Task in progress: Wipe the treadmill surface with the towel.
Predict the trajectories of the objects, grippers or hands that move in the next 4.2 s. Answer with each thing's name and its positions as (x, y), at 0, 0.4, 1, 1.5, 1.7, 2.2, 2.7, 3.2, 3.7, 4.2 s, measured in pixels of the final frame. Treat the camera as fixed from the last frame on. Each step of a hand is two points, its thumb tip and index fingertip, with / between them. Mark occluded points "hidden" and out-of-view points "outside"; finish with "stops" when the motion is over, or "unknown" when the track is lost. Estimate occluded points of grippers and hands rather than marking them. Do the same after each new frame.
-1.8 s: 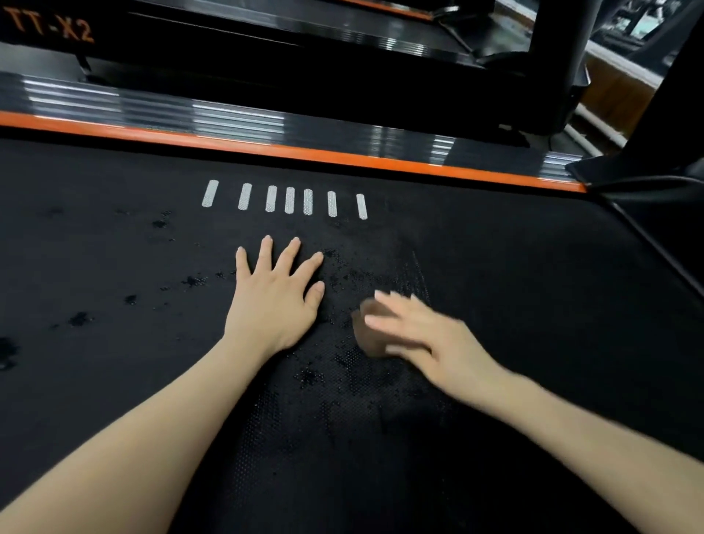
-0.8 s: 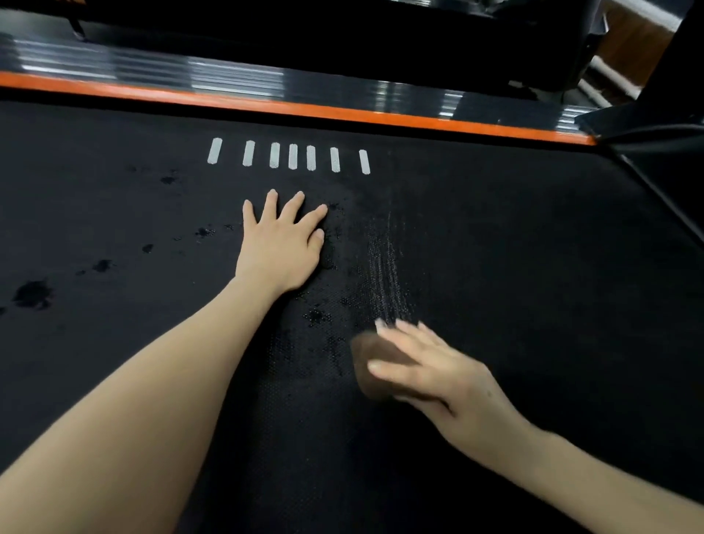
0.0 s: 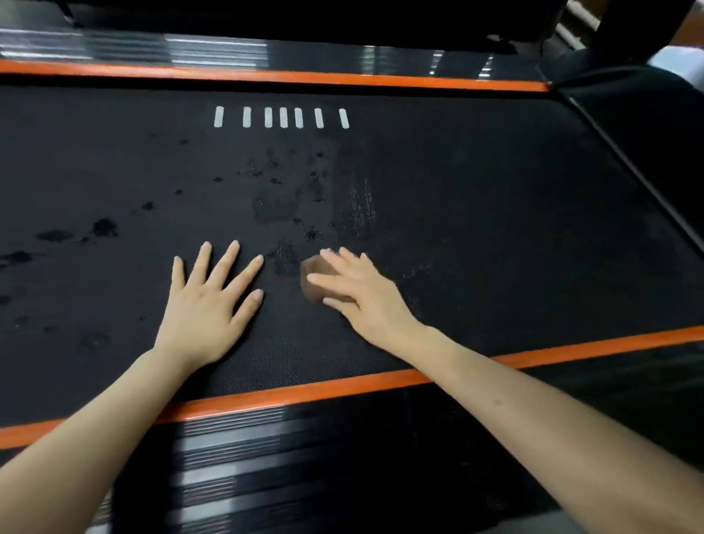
brown towel: (317, 277) (384, 275) (389, 332) (374, 313) (325, 260) (278, 152) (282, 255) (278, 252) (255, 151) (274, 137)
left hand: (260, 291)/(258, 262) (258, 288)/(258, 257) (254, 288)/(255, 257) (256, 287)/(258, 260) (254, 287)/(255, 264) (257, 286)/(258, 264) (233, 204)/(231, 175) (224, 192)/(227, 175) (218, 181)/(222, 158) (223, 183)/(222, 168)
right hand: (330, 299)/(313, 278) (387, 287)/(371, 261) (399, 349)/(371, 326) (383, 330)/(354, 306) (335, 275)/(311, 249) (280, 160)/(269, 141) (298, 263)/(273, 239) (290, 265)/(269, 236) (261, 161)/(252, 142) (280, 145)/(269, 127)

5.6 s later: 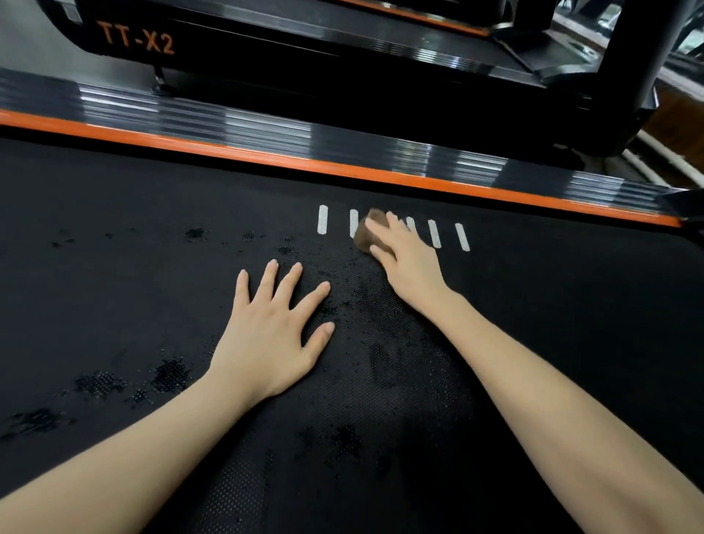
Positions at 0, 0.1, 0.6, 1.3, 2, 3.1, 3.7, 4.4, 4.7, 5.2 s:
brown towel: (368, 232) (367, 284) (364, 262) (397, 433) (395, 343) outside outside (298, 446) (379, 331) (348, 343)
left hand: (330, 322)/(320, 291) (330, 322)/(320, 291) (329, 323)/(325, 277) (311, 451)/(295, 377) (285, 522)/(280, 404) (236, 522)/(273, 412) (230, 515)/(274, 412) (169, 444)/(174, 376) (236, 378)/(235, 322) (248, 301)/(243, 260)
right hand: (372, 243)/(365, 216) (376, 301)/(364, 268) (372, 277)/(361, 249) (417, 448)/(390, 407) (407, 356)/(389, 322) outside outside (319, 472)/(294, 431) (389, 346)/(372, 313) (363, 357)/(344, 322)

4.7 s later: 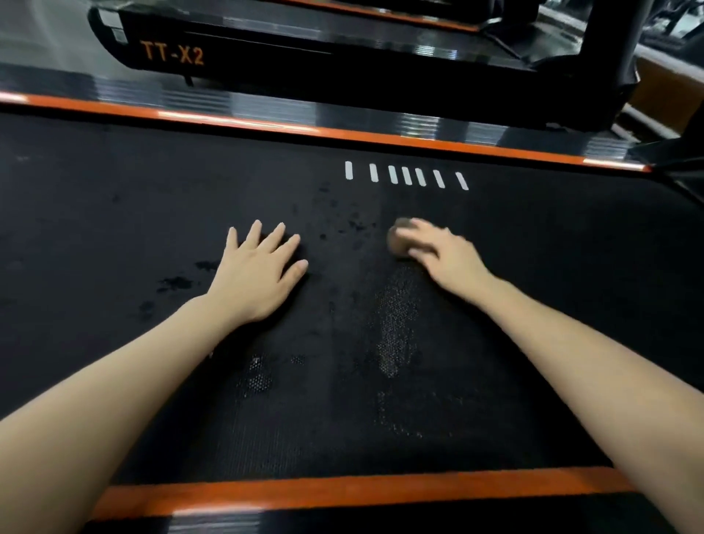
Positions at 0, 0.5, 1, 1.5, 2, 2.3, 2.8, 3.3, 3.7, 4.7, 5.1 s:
brown towel: (400, 238) (378, 246) (344, 257) (351, 203) (337, 198) (318, 166) (317, 145) (372, 147) (326, 206) (349, 222) (320, 325)
left hand: (303, 261)/(295, 231) (302, 222)/(293, 198) (300, 219)/(294, 197) (301, 215)/(294, 202) (302, 220)/(293, 209) (302, 220)/(293, 209) (302, 222)/(293, 210) (302, 222)/(291, 210) (299, 214)/(294, 203) (293, 217)/(293, 198) (251, 279)/(252, 248)
right hand: (409, 248)/(394, 225) (390, 255)/(374, 230) (361, 260)/(341, 242) (362, 210)/(347, 191) (348, 206)/(332, 188) (326, 172)/(315, 158) (319, 149)/(329, 139) (371, 146)/(381, 147) (330, 218)/(330, 194) (356, 231)/(357, 204) (344, 326)/(315, 299)

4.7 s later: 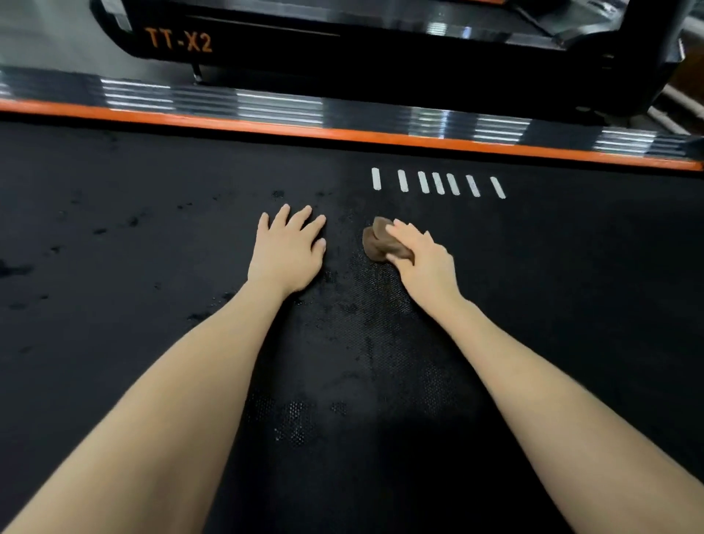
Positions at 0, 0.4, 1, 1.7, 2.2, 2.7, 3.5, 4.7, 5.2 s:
brown towel: (381, 241) (359, 366) (374, 352) (384, 442) (400, 479) (322, 262) (269, 349) (298, 233) (284, 192)
left hand: (322, 237)/(321, 215) (287, 321)/(282, 276) (254, 357)/(260, 301) (252, 345)/(254, 302) (245, 341)/(251, 307) (244, 341)/(251, 315) (233, 247)/(234, 219) (231, 248)/(232, 233) (232, 249)/(232, 233)
right hand: (389, 251)/(389, 222) (383, 365)/(353, 338) (389, 360)/(367, 323) (399, 464)/(367, 412) (414, 502)/(387, 448) (333, 276)/(325, 243) (282, 362)/(277, 317) (313, 242)/(304, 211) (295, 202)/(292, 177)

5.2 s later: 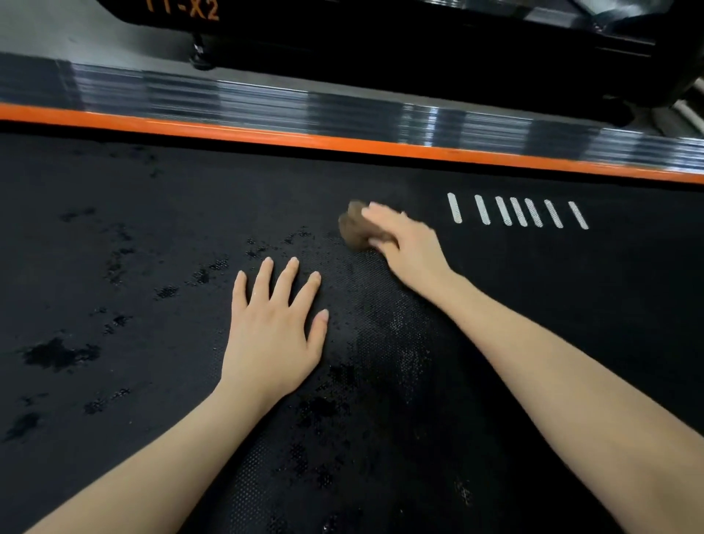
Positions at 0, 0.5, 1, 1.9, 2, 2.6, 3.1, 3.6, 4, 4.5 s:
brown towel: (357, 226) (417, 174) (335, 169) (357, 237) (356, 221) (372, 262) (447, 381) outside outside outside
left hand: (322, 310)/(309, 280) (322, 311)/(310, 281) (321, 313)/(310, 283) (321, 310)/(309, 281) (322, 309)/(310, 280) (321, 308)/(308, 278) (293, 332)/(294, 298) (198, 439)/(211, 382) (192, 451)/(205, 385) (193, 448)/(205, 387)
right hand: (372, 238)/(366, 208) (422, 182)/(431, 170) (334, 176)/(333, 159) (368, 249)/(356, 224) (363, 232)/(353, 207) (384, 278)/(372, 252) (455, 408)/(450, 367) outside outside outside

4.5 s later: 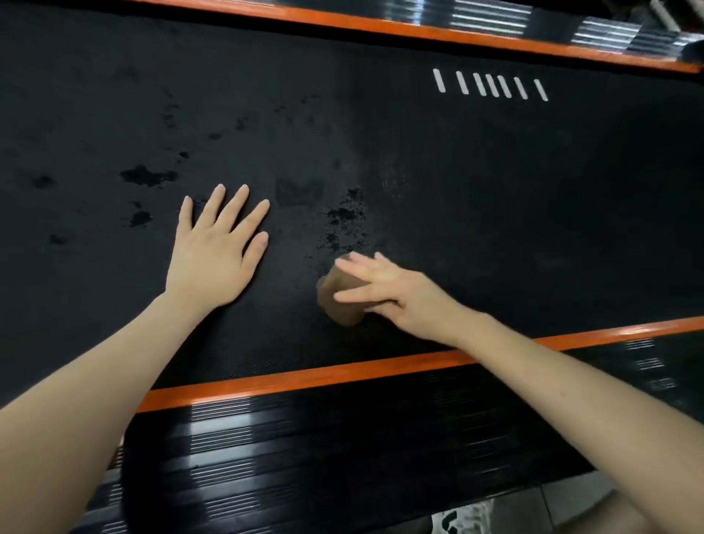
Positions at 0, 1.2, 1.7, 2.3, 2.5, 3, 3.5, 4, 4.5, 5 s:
brown towel: (342, 293) (349, 170) (380, 174) (336, 77) (305, 113) (292, 91) (329, 64) (357, 45) (330, 41) (335, 194)
left hand: (263, 233)/(260, 206) (265, 231)/(264, 206) (263, 220)/(257, 201) (266, 138)/(254, 120) stops
right hand: (364, 301)/(338, 284) (363, 183)/(351, 162) (394, 187)/(380, 164) (341, 82)/(336, 63) (315, 128)/(305, 110) (301, 103)/(288, 85) (336, 73)/(328, 56) (361, 48)/(361, 36) (337, 43)/(334, 28) (347, 208)/(329, 190)

